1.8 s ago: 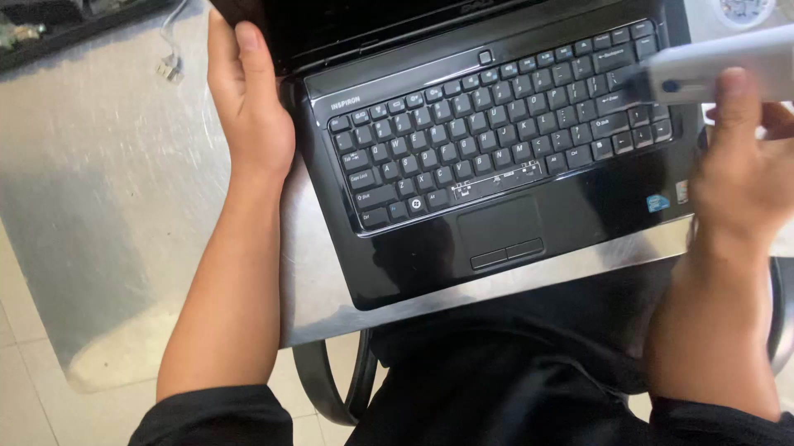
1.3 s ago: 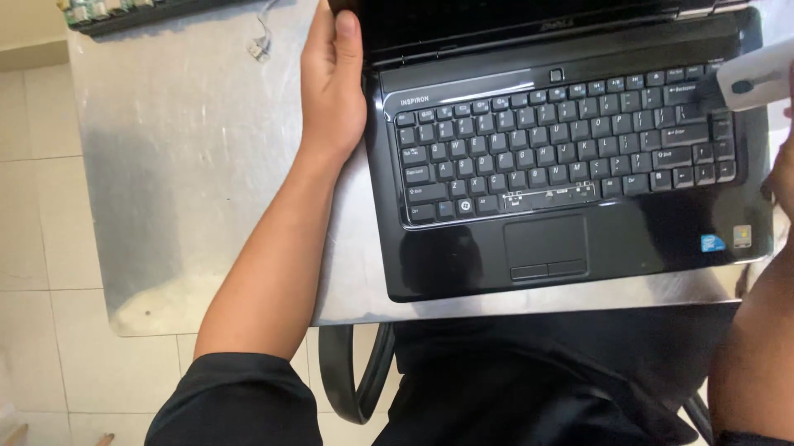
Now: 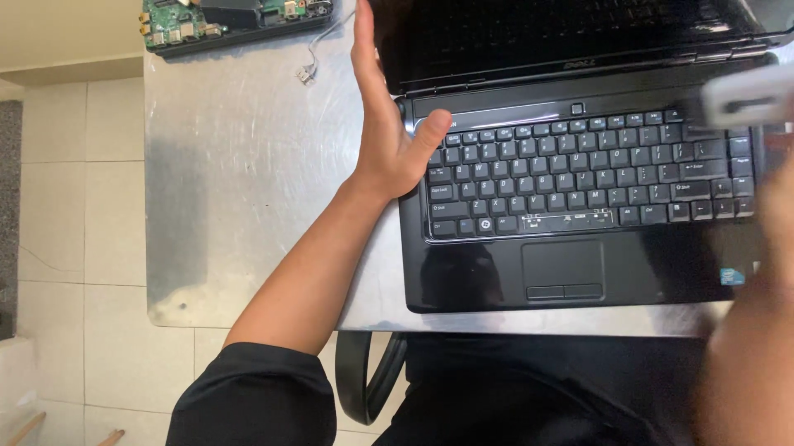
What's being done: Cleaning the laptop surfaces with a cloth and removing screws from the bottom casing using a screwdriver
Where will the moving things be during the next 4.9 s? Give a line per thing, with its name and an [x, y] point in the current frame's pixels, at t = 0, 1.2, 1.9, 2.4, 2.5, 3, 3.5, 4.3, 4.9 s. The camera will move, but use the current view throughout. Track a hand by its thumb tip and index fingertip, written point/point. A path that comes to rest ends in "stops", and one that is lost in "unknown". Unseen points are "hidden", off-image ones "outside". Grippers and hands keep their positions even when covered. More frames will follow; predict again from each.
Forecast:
white handheld cleaning brush: [749, 98] [702, 61] [547, 121] [514, 121] [544, 95] [517, 80] [478, 81] [513, 80] [421, 156]
left hand: [444, 111]/[362, 15] [289, 61]/[321, 15] [308, 62]/[333, 20] [311, 65]/[333, 23] [316, 67]/[327, 18] [306, 71]/[310, 16] [317, 58]/[347, 4] [346, 51]/[366, 4] [339, 44]/[365, 32]
right hand: [777, 165]/[769, 137] [688, 77]/[749, 34] [523, 156]/[561, 107] [493, 158]/[537, 112] [524, 130]/[573, 82] [498, 122]/[545, 65] [459, 110]/[509, 61] [493, 121]/[542, 47] [421, 199]/[429, 143]

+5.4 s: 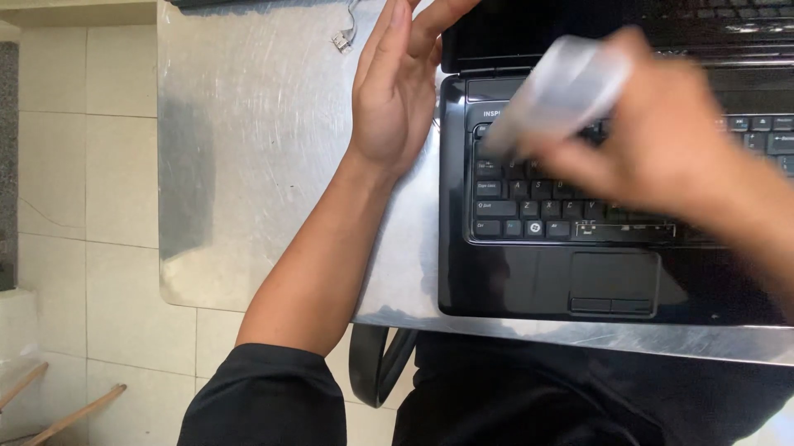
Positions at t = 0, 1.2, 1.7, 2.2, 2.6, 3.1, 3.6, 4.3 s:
white handheld cleaning brush: [556, 99] outside outside outside outside outside outside outside
left hand: [400, 11]/outside [390, 13]/outside [372, 10]/outside [346, 25]/outside [368, 44]/outside [580, 123]/[584, 74] [598, 206]/[607, 127] [591, 214]/[600, 130]
right hand: [539, 144]/[564, 73] [778, 134]/outside unknown

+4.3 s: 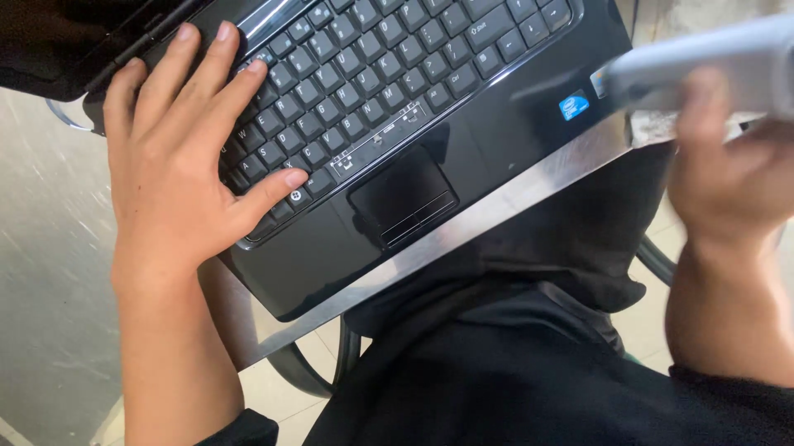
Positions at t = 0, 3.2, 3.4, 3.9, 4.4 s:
white handheld cleaning brush: [713, 67] outside [419, 159] outside outside
left hand: [309, 167]/[259, 69] [256, 138]/[243, 94] [253, 139]/[241, 80] [252, 140]/[242, 84] [246, 137]/[238, 74]
right hand: [706, 76]/[744, 62] outside/[578, 4] [394, 183]/[437, 118] outside outside

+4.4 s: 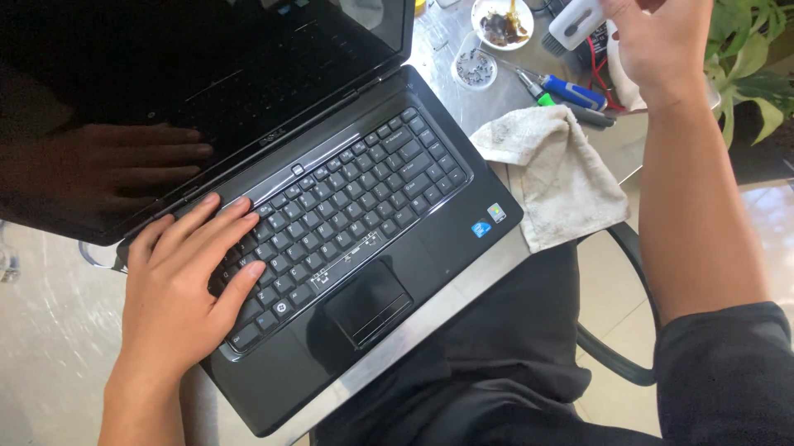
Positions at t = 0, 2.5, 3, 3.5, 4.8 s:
white handheld cleaning brush: [586, 17] [566, 38] hidden hidden hidden
stained white cloth: [553, 173] [553, 173] [562, 183] [517, 129] outside
left hand: [256, 262]/[255, 221] [265, 259]/[262, 221] [270, 258]/[266, 220] [245, 242]/[260, 217] outside
right hand: outside [558, 52]/[592, 36] [563, 131]/[548, 122] [555, 24]/[519, 34] outside/[791, 422]

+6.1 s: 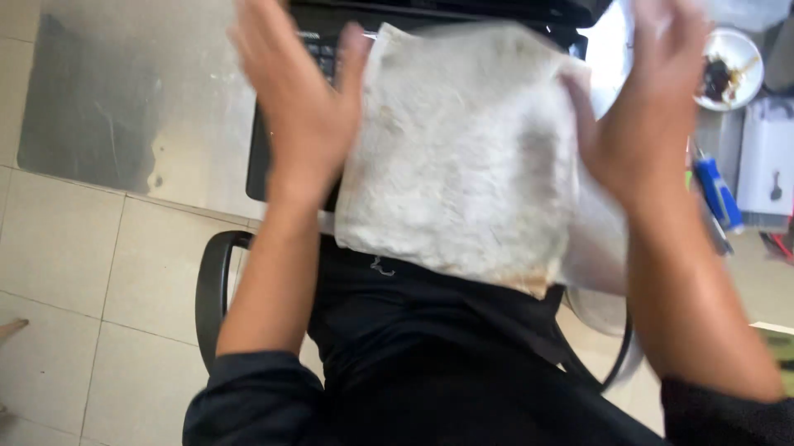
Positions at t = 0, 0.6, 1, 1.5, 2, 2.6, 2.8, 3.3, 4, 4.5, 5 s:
stained white cloth: [462, 155] [472, 145] [457, 153] [440, 163] [340, 130] [372, 181] [451, 198] [495, 167] [323, 130] [382, 179] [467, 149]
left hand: [357, 33]/outside [469, 179]/[463, 78] [451, 176]/[440, 79] [420, 187]/[413, 94] [312, 140]/[294, 61] [370, 254]/[341, 164] [443, 265]/[431, 172] [509, 185]/[512, 90] [321, 161]/[271, 57] [390, 272]/[353, 168] [479, 190]/[482, 70]
right hand: [567, 69]/outside [444, 144]/[484, 57] [428, 148]/[468, 64] [400, 162]/[432, 78] [284, 125]/[310, 41] [341, 250]/[341, 177] [412, 246]/[436, 167] [478, 141]/[518, 67] [276, 123]/[294, 46] [350, 250]/[361, 168] [441, 129]/[494, 50]

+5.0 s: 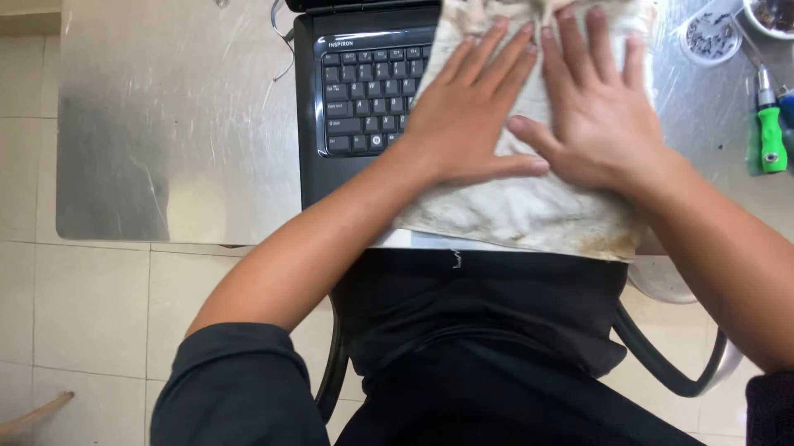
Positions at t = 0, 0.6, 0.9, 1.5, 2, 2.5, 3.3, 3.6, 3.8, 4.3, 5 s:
stained white cloth: [533, 130] [377, 149] [392, 175] [571, 146] [514, 111] [514, 104] [510, 159] [507, 168] [506, 167] [530, 85] [531, 128]
left hand: [556, 172]/[536, 43] [384, 201]/[316, 93] [412, 268]/[349, 174] [590, 224]/[583, 97] [448, 69]/[446, 10] [410, 19]/outside [381, 163]/[380, 152] [397, 124]/[372, 123] [399, 108]/[378, 127] [401, 160]/[389, 64] [392, 131]/[430, 115]
right hand: [505, 114]/[546, 19] [322, 177]/[318, 84] [367, 243]/[357, 165] [565, 144]/[592, 68] [657, 99]/[675, 59] [631, 44]/[658, 26] [648, 198]/[653, 150] [636, 159]/[659, 159] [633, 139]/[644, 147] [692, 161]/[719, 89] [630, 96]/[636, 34]

